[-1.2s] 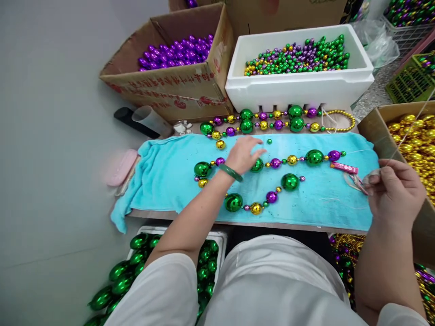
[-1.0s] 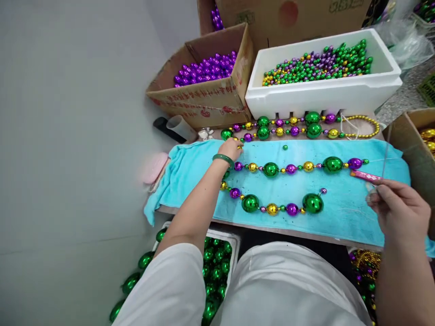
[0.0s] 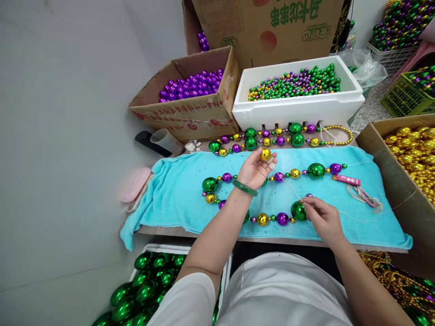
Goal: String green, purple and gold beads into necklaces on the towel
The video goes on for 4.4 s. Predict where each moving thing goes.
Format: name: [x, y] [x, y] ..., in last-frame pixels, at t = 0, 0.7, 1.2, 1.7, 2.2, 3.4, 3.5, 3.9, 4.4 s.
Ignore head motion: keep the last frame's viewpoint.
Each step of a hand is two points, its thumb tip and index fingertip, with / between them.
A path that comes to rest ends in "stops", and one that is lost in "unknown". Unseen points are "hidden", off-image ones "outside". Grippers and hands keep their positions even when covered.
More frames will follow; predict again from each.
large-bead green, purple and gold necklace: [271, 178] [271, 178] [271, 178] [271, 178] [271, 178] [271, 178] [271, 178] [263, 182] [260, 177]
long beading needle: [292, 191] [295, 183] [318, 157] [320, 166] [301, 168] [335, 139] [337, 136] hidden hidden
large gold bead: [266, 155] [288, 163] [327, 173] [328, 175] [315, 184] [329, 211] stops
small green bead: [273, 156] [273, 156] [276, 153] [279, 149] [282, 144] hidden hidden [340, 203] [340, 203]
left hand: [262, 149]/[264, 151] [290, 166]/[284, 159] [283, 162]/[285, 157] [277, 152]/[279, 152] [279, 144]/[285, 141] [343, 145]/[343, 145] [347, 138]/[349, 137] [278, 230]/[279, 207] [218, 206]/[227, 200]
right hand: [304, 205]/[299, 204] [305, 198]/[300, 199] [329, 183]/[327, 184] [330, 187]/[328, 188] [321, 193]/[318, 195] [330, 185]/[326, 181] [329, 183]/[326, 185] [388, 182]/[383, 181] [398, 178]/[397, 177]

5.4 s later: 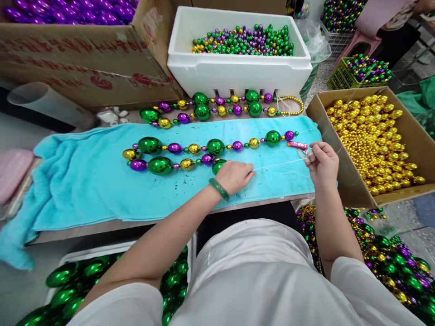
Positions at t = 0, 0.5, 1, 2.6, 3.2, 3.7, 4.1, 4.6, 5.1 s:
strand of small gold beads: hidden hidden hidden [335, 163] [301, 171] [292, 174] [313, 170] [324, 168] [322, 167]
pink thread snips with loop: [306, 157] [306, 157] [306, 157] [306, 157] [309, 156] [298, 158] [281, 178] [290, 166] [316, 151]
left hand: [256, 174]/[250, 176] [213, 182]/[208, 186] [187, 182]/[191, 181] [274, 171]/[274, 174] [266, 172]/[265, 173] [270, 169]/[269, 170] [277, 180]/[276, 183] [276, 183]/[273, 186] [270, 186]/[268, 189]
right hand: [311, 145]/[310, 148] [323, 140]/[322, 142] [347, 139]/[340, 138] [308, 112]/[285, 109] [307, 156]/[310, 156] [299, 161]/[296, 160] [278, 182]/[275, 184] [288, 168]/[285, 168] [286, 162]/[283, 160]

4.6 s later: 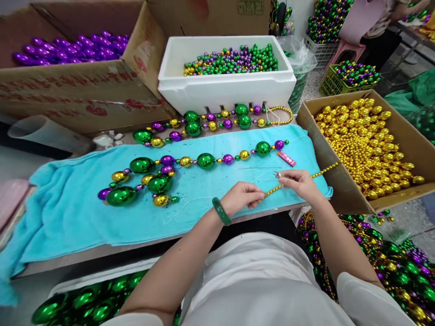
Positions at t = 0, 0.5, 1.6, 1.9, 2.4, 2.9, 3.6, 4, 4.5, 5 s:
strand of small gold beads: [314, 176] [312, 175] [309, 176] [309, 176] [309, 176] [309, 176] [309, 176] [302, 179] stops
pink thread snips with loop: [280, 176] [306, 159] stops
left hand: [267, 195]/[265, 198] [261, 198]/[260, 200] [253, 180]/[253, 179] [255, 179]/[257, 178] [260, 177]/[258, 178] [263, 173]/[263, 174] [258, 177]/[256, 178] [256, 181]/[256, 182] [260, 179]/[260, 180] [258, 171]/[259, 174]
right hand: [278, 178]/[277, 178] [278, 171]/[275, 169] [298, 213]/[296, 214] [256, 188]/[254, 184] [277, 181]/[278, 181] [269, 181]/[270, 182] [252, 183]/[255, 186] [257, 181]/[253, 175] [263, 172]/[265, 172] [264, 176]/[259, 178]

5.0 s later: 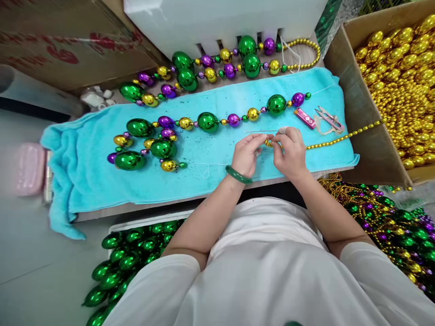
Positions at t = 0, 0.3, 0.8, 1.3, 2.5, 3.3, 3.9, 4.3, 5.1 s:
strand of small gold beads: [325, 144] [325, 144] [323, 144] [324, 145] [332, 137] [333, 139] [326, 137] [327, 137] [299, 136]
left hand: [267, 136]/[268, 139] [270, 144]/[270, 146] [272, 144]/[269, 146] [272, 149]/[270, 148] [273, 139]/[272, 144] [269, 136]/[270, 138] [266, 127]/[265, 129] [266, 131]/[266, 133] [247, 138]/[243, 138]
right hand: [275, 142]/[269, 144] [274, 145]/[267, 148] [272, 142]/[267, 146] [274, 144]/[268, 148] [275, 135]/[274, 138] [270, 136]/[270, 138] [270, 137]/[267, 132] [278, 127]/[278, 131] [369, 111]/[358, 110]

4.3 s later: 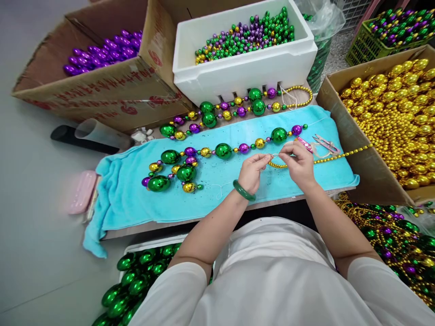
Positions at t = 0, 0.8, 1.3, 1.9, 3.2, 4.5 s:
strand of small gold beads: [322, 160] [301, 159] [297, 161] [290, 166] [257, 175] [281, 169]
left hand: [271, 157]/[271, 158] [256, 162]/[253, 163] [250, 164]/[244, 164] [247, 164]/[246, 158] [307, 163]/[310, 168] [229, 180]/[231, 181]
right hand: [281, 154]/[281, 157] [358, 138]/[349, 137] [364, 145]/[356, 140] [345, 153]/[338, 152] unknown

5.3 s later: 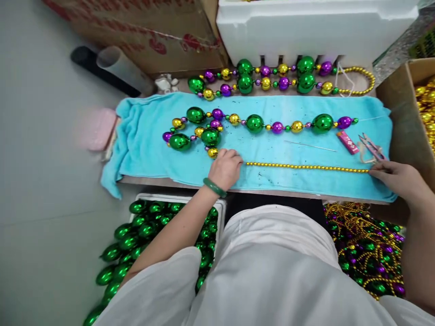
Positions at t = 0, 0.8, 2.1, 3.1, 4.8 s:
left hand: [241, 163]/[244, 164] [248, 168]/[250, 159] [246, 165]/[247, 157] [258, 168]/[260, 161] [238, 165]/[242, 162]

